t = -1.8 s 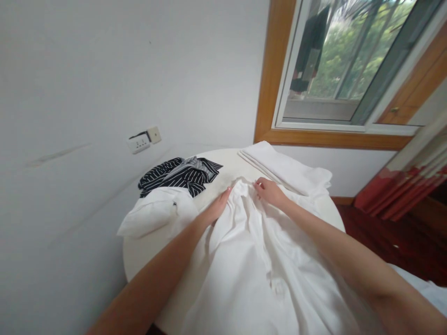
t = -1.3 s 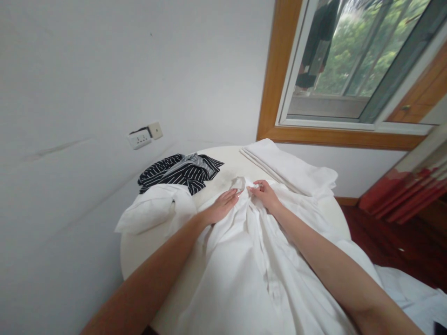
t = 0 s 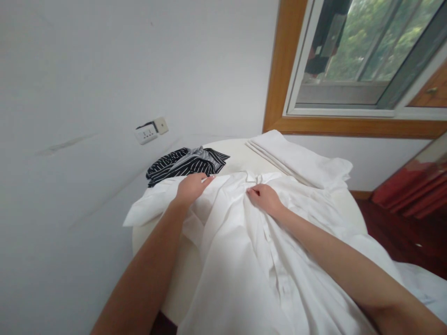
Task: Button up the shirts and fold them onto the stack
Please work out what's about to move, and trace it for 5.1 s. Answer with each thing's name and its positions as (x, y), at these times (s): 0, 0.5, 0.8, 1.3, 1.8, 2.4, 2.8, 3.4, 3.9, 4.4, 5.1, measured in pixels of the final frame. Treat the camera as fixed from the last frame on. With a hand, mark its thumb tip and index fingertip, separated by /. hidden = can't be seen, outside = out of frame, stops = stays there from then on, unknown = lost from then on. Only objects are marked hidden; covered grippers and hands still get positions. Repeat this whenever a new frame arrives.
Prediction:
left hand: (214, 177)/(208, 184) (220, 177)/(216, 180) (218, 184)/(211, 183) (205, 186)/(203, 184) (232, 180)/(230, 180) (236, 170)/(233, 172) (239, 175)/(238, 164) (248, 182)/(251, 175) (249, 177)/(247, 175) (248, 179)/(251, 171) (248, 181)/(254, 174)
right hand: (250, 189)/(252, 200) (247, 182)/(250, 187) (258, 175)/(259, 184) (256, 195)/(257, 195) (272, 179)/(269, 178) (270, 182)/(267, 181) (271, 179)/(267, 177) (265, 182)/(260, 177) (259, 183)/(256, 182) unknown

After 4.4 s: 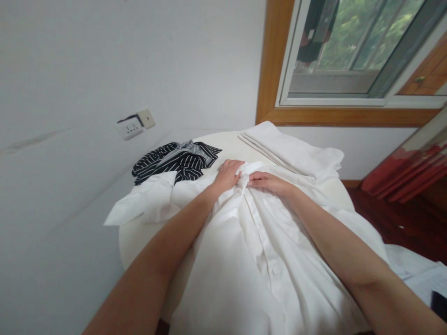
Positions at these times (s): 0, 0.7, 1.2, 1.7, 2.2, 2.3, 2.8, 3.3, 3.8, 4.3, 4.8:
white button-up shirt: (263, 244) (261, 245) (263, 245) (263, 245) (263, 245) (263, 245) (262, 248) (261, 249) (261, 246) (262, 248) (257, 253)

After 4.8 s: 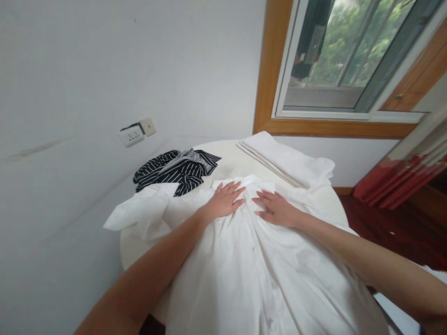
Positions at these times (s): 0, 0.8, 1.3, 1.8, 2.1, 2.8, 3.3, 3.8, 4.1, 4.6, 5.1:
white button-up shirt: (257, 259) (255, 258) (255, 255) (256, 256) (257, 262) (258, 265) (257, 265) (257, 261) (255, 254) (257, 254) (264, 285)
left hand: (243, 200)/(246, 188) (244, 198)/(242, 183) (234, 185)/(234, 175) (223, 185)/(216, 181) (226, 185)/(217, 183) (232, 187)/(225, 187) (230, 183)/(230, 185) (237, 184)/(236, 188) (235, 181)/(232, 182) (230, 185)/(229, 182) (244, 205)/(237, 204)
right hand: (258, 209)/(254, 198) (278, 177)/(281, 173) (277, 176)/(278, 176) (275, 184)/(275, 183) (276, 188)/(276, 188) (277, 196)/(278, 197) (276, 193)/(276, 189) (276, 173)/(275, 170) (276, 169)/(273, 167) (269, 179)/(267, 173) (277, 209)/(274, 200)

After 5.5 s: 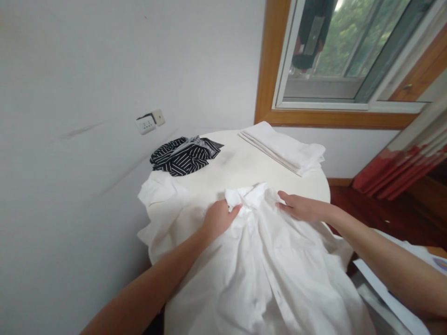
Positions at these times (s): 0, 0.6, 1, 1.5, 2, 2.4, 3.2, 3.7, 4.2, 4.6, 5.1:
white button-up shirt: (260, 272) (256, 236) (251, 220) (249, 220) (245, 217) (242, 218) (241, 226) (241, 231) (243, 231) stops
left hand: (239, 206)/(234, 210) (229, 168)/(220, 174) (224, 156)/(215, 157) (230, 150)/(221, 148) (231, 162)/(232, 154) (234, 173)/(234, 165) (232, 170)/(233, 161) (234, 174)/(232, 166) (246, 164)/(251, 161) (249, 168)/(251, 161) (250, 168)/(250, 161)
right hand: (278, 206)/(277, 206) (271, 165)/(274, 161) (261, 152)/(264, 149) (241, 176)/(242, 168) (239, 168)/(239, 162) (243, 169)/(242, 162) (245, 169)/(246, 168) (245, 178)/(247, 171) (245, 178)/(247, 170) (248, 179)/(255, 172) (261, 175)/(262, 167)

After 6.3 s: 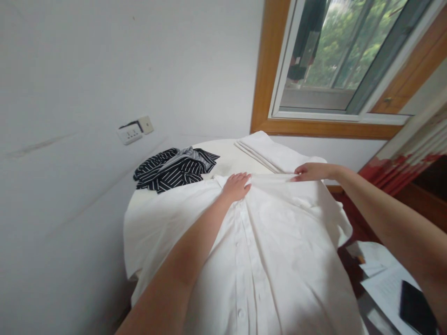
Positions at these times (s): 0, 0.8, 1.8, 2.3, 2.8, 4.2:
white button-up shirt: (248, 262) (251, 260) (249, 260) (249, 259) (249, 254) (249, 250)
left hand: (250, 185)/(251, 176) (250, 184)/(249, 175) (210, 170)/(207, 174) (221, 176)/(217, 182) (226, 174)/(222, 173) (217, 196)/(216, 185)
right hand: (292, 181)/(300, 183) (268, 184)/(266, 181) (252, 187)/(253, 177) (247, 186)/(245, 179) (249, 186)/(249, 174) (252, 182)/(249, 175)

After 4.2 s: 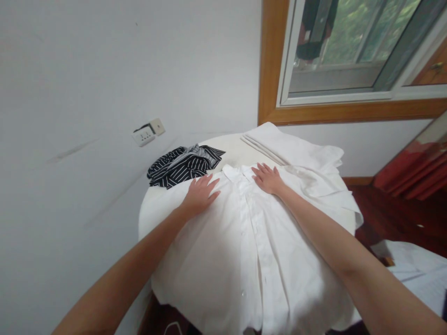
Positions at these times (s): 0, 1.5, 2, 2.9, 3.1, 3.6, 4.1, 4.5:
white button-up shirt: (251, 244) (249, 236) stops
left hand: (219, 191)/(219, 180) (239, 176)/(241, 174) (240, 177)/(242, 174) (240, 179)/(242, 174) (240, 179)/(244, 174) (238, 179)/(241, 176) stops
right hand: (254, 176)/(253, 169) (248, 174)/(245, 173) (249, 171)/(250, 169) (246, 174)/(248, 175) (244, 177)/(247, 177) (249, 170)/(249, 170) (244, 175)/(245, 179) (245, 175)/(245, 177)

